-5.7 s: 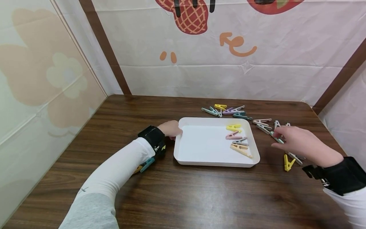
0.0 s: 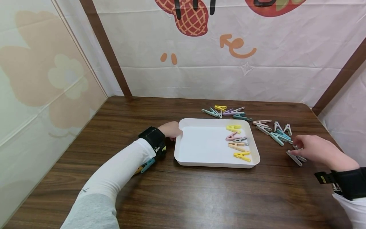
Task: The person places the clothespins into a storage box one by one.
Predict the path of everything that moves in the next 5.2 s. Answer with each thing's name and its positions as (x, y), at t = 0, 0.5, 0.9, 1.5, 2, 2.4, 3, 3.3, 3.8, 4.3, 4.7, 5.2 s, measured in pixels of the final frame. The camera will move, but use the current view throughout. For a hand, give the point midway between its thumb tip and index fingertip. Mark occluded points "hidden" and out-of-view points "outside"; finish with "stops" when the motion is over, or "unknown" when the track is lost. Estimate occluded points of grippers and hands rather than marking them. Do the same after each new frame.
gray clothespin: (296, 157) (294, 156) (293, 157) (286, 150) (265, 141) (243, 145) (236, 160) stops
right hand: (284, 149) (286, 160) (287, 163) (279, 155) (257, 146) (239, 150) (231, 161) (232, 161) (231, 161) (233, 159) (247, 150) (263, 145)

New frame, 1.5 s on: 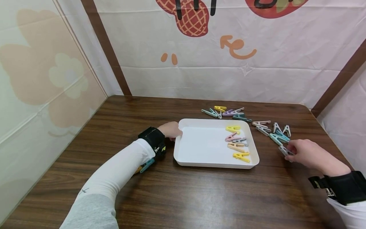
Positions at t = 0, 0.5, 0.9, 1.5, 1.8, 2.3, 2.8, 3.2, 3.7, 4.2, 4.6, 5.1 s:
gray clothespin: (285, 151) (264, 141) (243, 145) (235, 161) stops
right hand: (278, 156) (256, 146) (238, 150) (230, 161) (231, 162) (231, 161) (233, 159) (247, 151) (262, 146) (277, 144) (282, 146) (292, 154)

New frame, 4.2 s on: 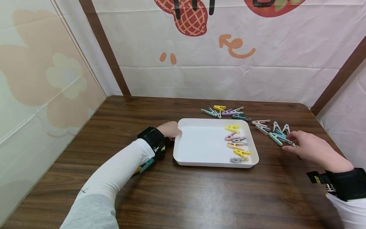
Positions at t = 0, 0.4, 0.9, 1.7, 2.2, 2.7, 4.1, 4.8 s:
gray clothespin: (294, 144) (294, 144) (297, 148) (295, 145) (286, 138) (248, 128) (221, 137) (222, 139)
right hand: (277, 143) (282, 145) (291, 152) (292, 152) (280, 142) (243, 131) (218, 137) (269, 115)

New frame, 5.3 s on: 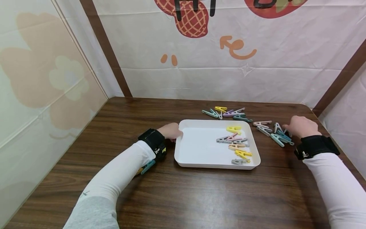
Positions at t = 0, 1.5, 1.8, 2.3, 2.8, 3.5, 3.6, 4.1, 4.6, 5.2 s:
gray clothespin: (287, 130) (282, 118) (266, 112) (233, 119) (218, 129) (218, 131) (218, 131) (222, 131) stops
right hand: (280, 130) (276, 124) (261, 118) (229, 122) (214, 130) (215, 129) (215, 129) (217, 128) (237, 117) (267, 125)

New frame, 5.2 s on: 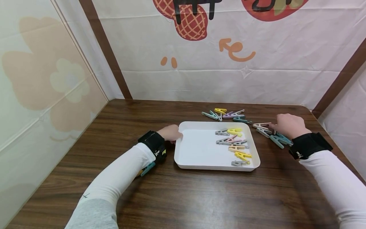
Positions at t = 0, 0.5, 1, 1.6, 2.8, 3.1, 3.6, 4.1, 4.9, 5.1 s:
gray clothespin: (276, 130) (275, 128) (276, 125) (246, 112) (211, 133) (213, 132) stops
right hand: (266, 127) (268, 134) (270, 131) (242, 118) (209, 131) (210, 130) (215, 129) (240, 120) (274, 133) (274, 140)

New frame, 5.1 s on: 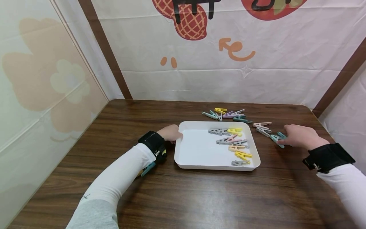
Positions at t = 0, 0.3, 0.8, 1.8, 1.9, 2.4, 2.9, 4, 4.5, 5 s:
mint green clothespin: (277, 141) (277, 140) (276, 139) (252, 123) (246, 122) (216, 133) (211, 141) (216, 141) stops
right hand: (274, 139) (274, 144) (273, 145) (248, 128) (243, 128) (214, 137) (208, 141) (239, 119) unknown

